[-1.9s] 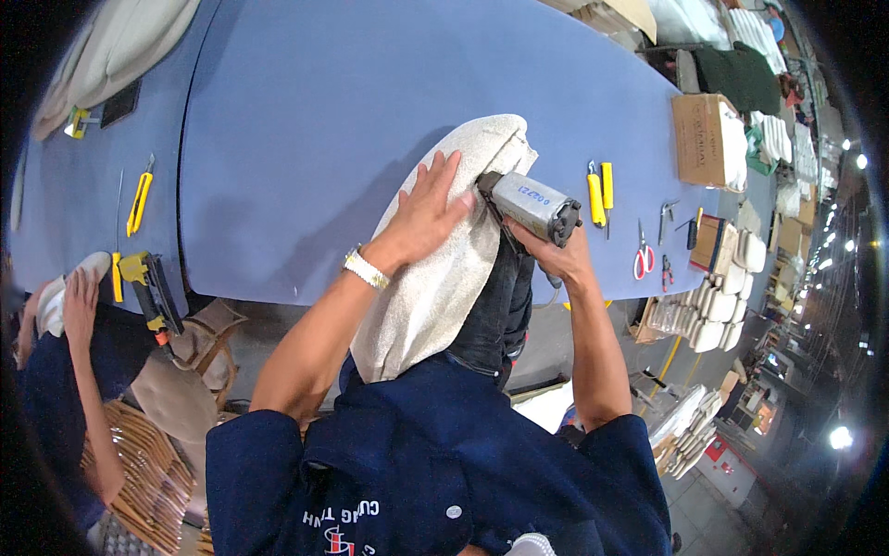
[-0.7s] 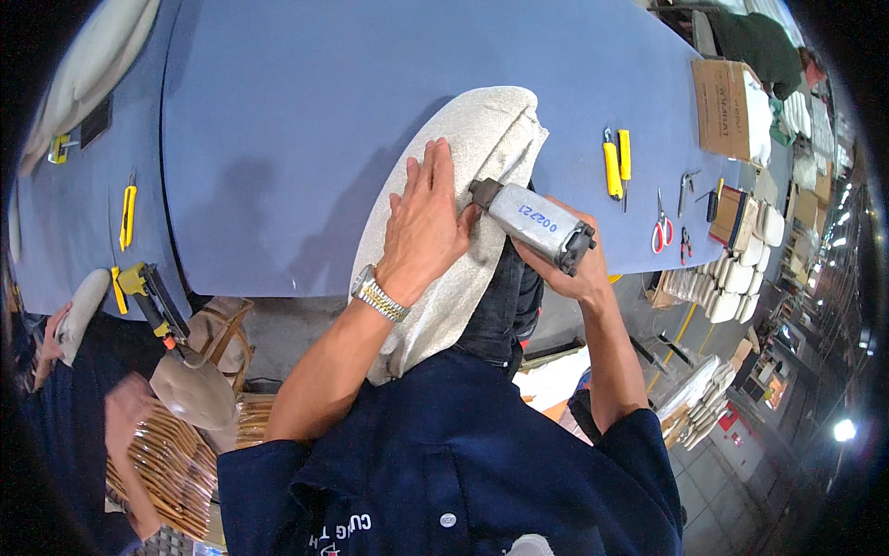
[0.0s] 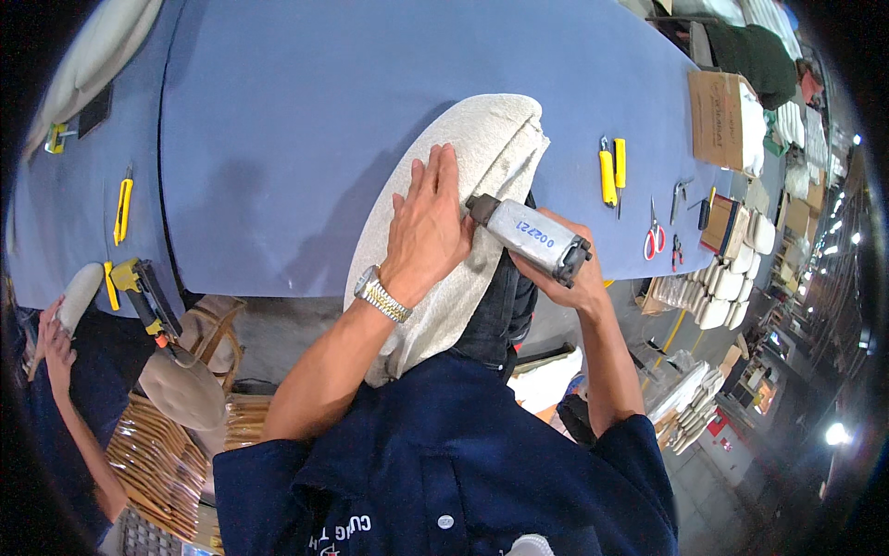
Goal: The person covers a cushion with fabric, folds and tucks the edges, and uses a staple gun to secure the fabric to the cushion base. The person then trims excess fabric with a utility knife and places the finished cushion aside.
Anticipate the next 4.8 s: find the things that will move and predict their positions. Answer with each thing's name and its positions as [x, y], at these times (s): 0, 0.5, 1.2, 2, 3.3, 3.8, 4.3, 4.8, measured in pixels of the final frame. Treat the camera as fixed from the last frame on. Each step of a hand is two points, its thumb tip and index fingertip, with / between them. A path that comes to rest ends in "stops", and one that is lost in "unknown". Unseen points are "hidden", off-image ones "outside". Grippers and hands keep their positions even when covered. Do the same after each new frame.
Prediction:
cream fabric-covered cushion: [453, 234] [453, 234] [434, 239] [442, 227] [445, 223] [447, 226] [435, 239] [437, 235]
silver pneumatic staple gun: [532, 239] [523, 244] [515, 223] [518, 246] [511, 266] [505, 269] [501, 256] [498, 255]
left hand: [462, 220]/[444, 148] [455, 221]/[439, 143] [418, 180]/[420, 149] [444, 236]/[412, 176] [444, 247]/[418, 177] [439, 243]/[420, 172] [441, 235]/[424, 160] [447, 255]/[411, 186]
right hand: [515, 258]/[516, 234] [509, 262]/[509, 236] [500, 249]/[507, 214] [498, 265]/[500, 238] [495, 286]/[493, 257] [492, 288]/[493, 262] [489, 287]/[491, 249] [482, 282]/[488, 250]

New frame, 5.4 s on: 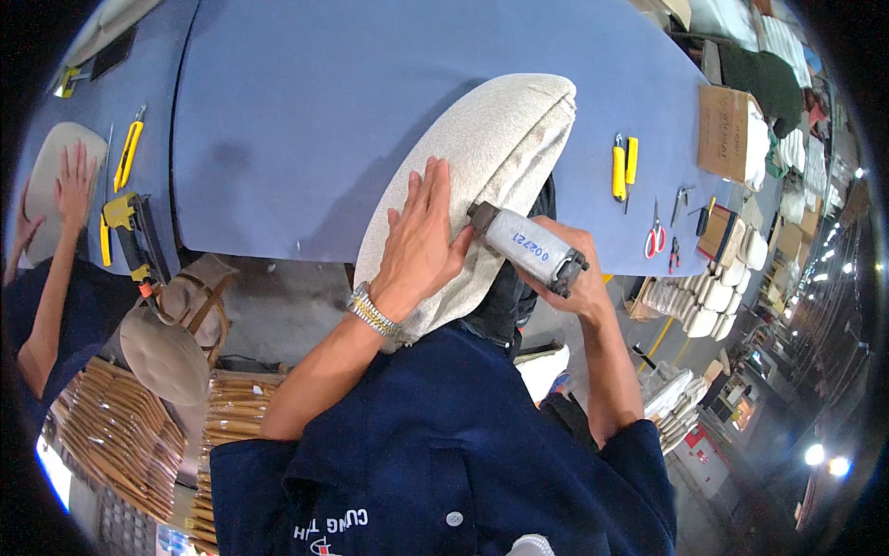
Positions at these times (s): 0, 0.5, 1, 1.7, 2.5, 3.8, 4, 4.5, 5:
cream fabric-covered cushion: [468, 195] [466, 191] [463, 195] [472, 179] [535, 138] [523, 151] [531, 159] [536, 157] [540, 159]
silver pneumatic staple gun: [528, 247] [515, 253] [506, 260] [510, 268] hidden [632, 213] [632, 213] [597, 196] [633, 225]
left hand: [462, 235]/[437, 162] [458, 231]/[436, 155] [451, 234]/[435, 156] [449, 214]/[441, 129] [580, 119]/[540, 56] [522, 185]/[494, 123] [530, 192]/[505, 126] [533, 190]/[509, 126] [529, 197]/[513, 130]
right hand: [517, 266]/[519, 236] [506, 273]/[512, 247] [501, 281]/[504, 252] [493, 266]/[503, 231] [574, 133]/[570, 138] [544, 154]/[508, 160] [552, 177]/[532, 193] [571, 203]/[593, 188] [571, 239]/[582, 196]

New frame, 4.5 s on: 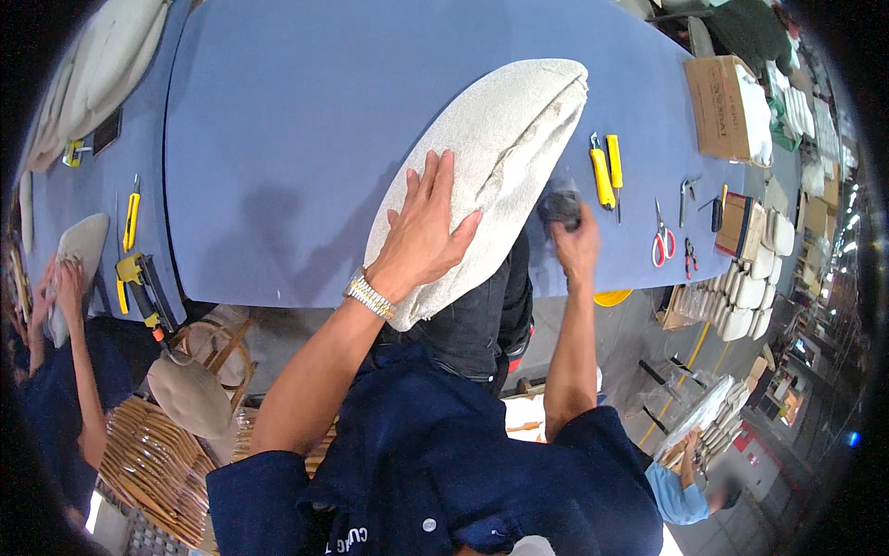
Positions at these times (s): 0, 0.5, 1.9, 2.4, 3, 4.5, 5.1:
cream fabric-covered cushion: [476, 181] [482, 182] [478, 184] [478, 183] [447, 164] [454, 177] [456, 178]
silver pneumatic staple gun: [560, 210] [537, 243] [513, 235] [500, 244] [421, 256] [447, 270] [445, 281]
left hand: [476, 217]/[443, 154] [475, 226]/[447, 157] [469, 246]/[450, 159] [466, 255]/[460, 159] [425, 214]/[405, 156] [447, 248]/[413, 172] [438, 250]/[413, 170]
right hand: [550, 222]/[574, 200] [523, 264]/[527, 214] [514, 276]/[511, 225] [506, 285]/[505, 231] [468, 239]/[466, 191] [486, 280]/[482, 235] [485, 292]/[480, 241]

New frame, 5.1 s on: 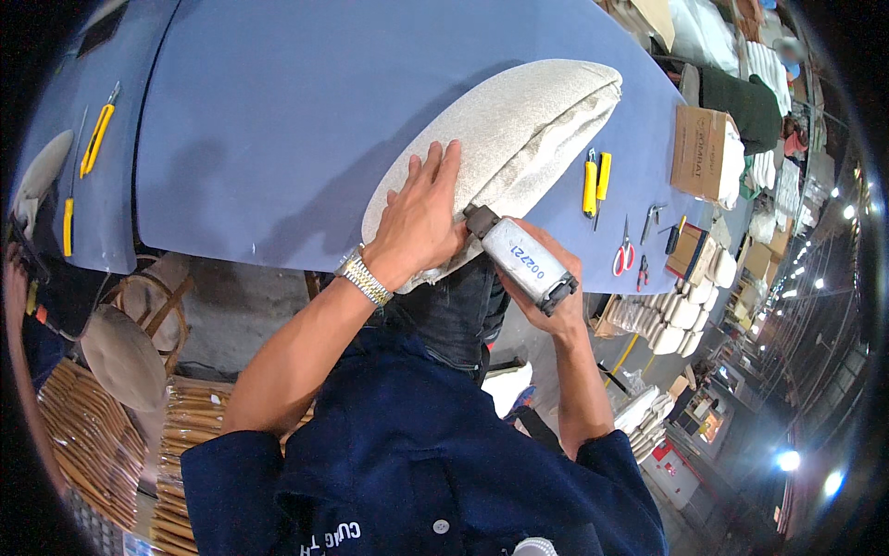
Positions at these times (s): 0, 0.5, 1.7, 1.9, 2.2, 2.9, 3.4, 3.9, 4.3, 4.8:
silver pneumatic staple gun: [524, 259] [519, 254] [504, 273] [503, 270] [501, 267] [493, 264] [495, 272] [481, 272] [472, 265] [473, 263]
left hand: [453, 227]/[448, 143] [455, 256]/[437, 151] [440, 247]/[426, 165] [446, 250]/[427, 165] [446, 248]/[418, 170] [441, 248]/[416, 172] [435, 250]/[406, 177] [429, 255]/[400, 181] [417, 241]/[389, 170] [419, 244]/[392, 172]
right hand: [501, 275]/[509, 227] [498, 264]/[503, 226] [489, 289]/[489, 241] [487, 285]/[487, 239] [484, 279]/[490, 237] [479, 285]/[482, 238] [482, 295]/[483, 245] [470, 297]/[468, 244] [465, 290]/[461, 237] [460, 293]/[452, 238]

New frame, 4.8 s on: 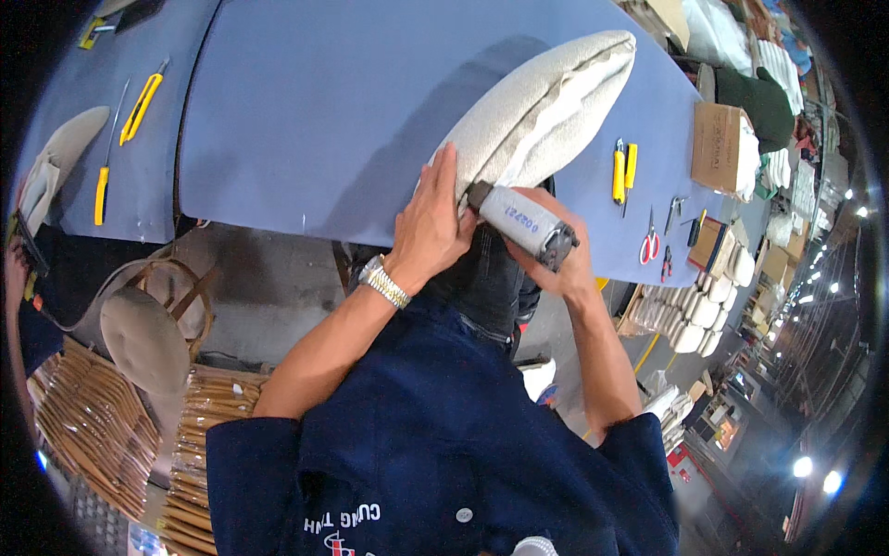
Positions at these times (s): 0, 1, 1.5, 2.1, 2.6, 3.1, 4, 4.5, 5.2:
cream fabric-covered cushion: [528, 122] [547, 128] [546, 115] [539, 73] [434, 81] [469, 103] [487, 123] [492, 128] [495, 128]
silver pneumatic staple gun: [524, 224] [588, 222] stops
yellow utility knife: [618, 174] [618, 174] [618, 174] [618, 174] [618, 174] [604, 166] [572, 91] [562, 86] [562, 86]
left hand: [469, 213]/[447, 144] [469, 204]/[468, 148] [486, 216]/[497, 175] [418, 104]/outside [401, 148]/[370, 92] [480, 185]/[437, 127] [538, 24]/[520, 24] [533, 21]/[514, 29] [531, 23]/[512, 31]
right hand: [511, 254]/[505, 200] [574, 226]/[592, 213] [505, 101]/[554, 107] [398, 42]/outside [598, 145]/[608, 128] [594, 181]/[610, 177] [577, 53]/[559, 68] [556, 52]/[547, 64] [547, 66]/[543, 80]

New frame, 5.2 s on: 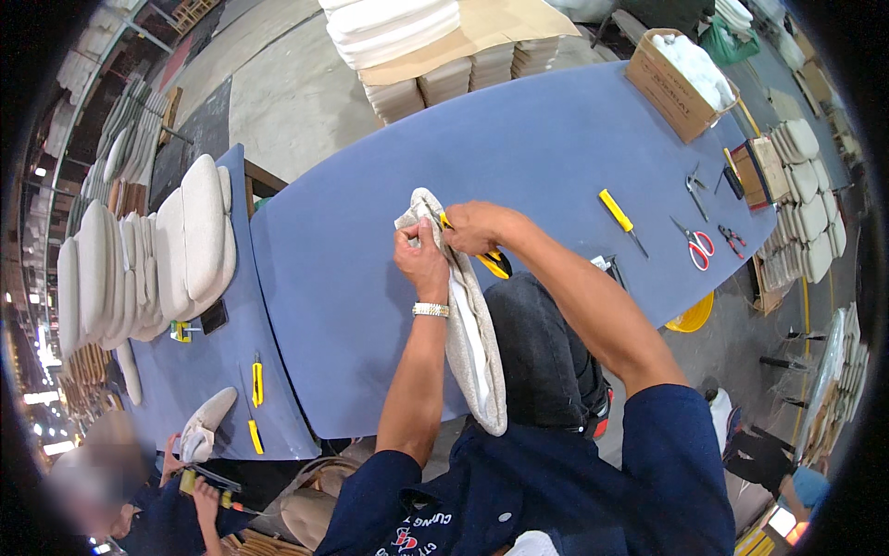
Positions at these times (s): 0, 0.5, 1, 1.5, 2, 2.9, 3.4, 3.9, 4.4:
cream fabric-covered cushion: [464, 309] [453, 312] [452, 318] [450, 318] [458, 317] [451, 319] [443, 326] [440, 313] [455, 317]
yellow utility knife: [475, 245] [501, 318] [497, 333] [492, 325] [497, 312] [508, 377] [499, 398] [500, 402] [508, 395]
left hand: [423, 217]/[422, 230] [411, 222]/[413, 231] [409, 256]/[407, 262] [437, 245]/[431, 253] [424, 255]/[426, 263] [424, 246]/[425, 256] [399, 275]/[404, 284] [470, 328]/[441, 349] [454, 327]/[457, 346]
right hand: [455, 240]/[468, 245] [475, 307]/[486, 298] [473, 314]/[488, 308] [474, 305]/[485, 298] [475, 297]/[486, 290] [483, 363]/[495, 352] [480, 384]/[493, 375] [480, 384]/[497, 376] [489, 377]/[504, 367]

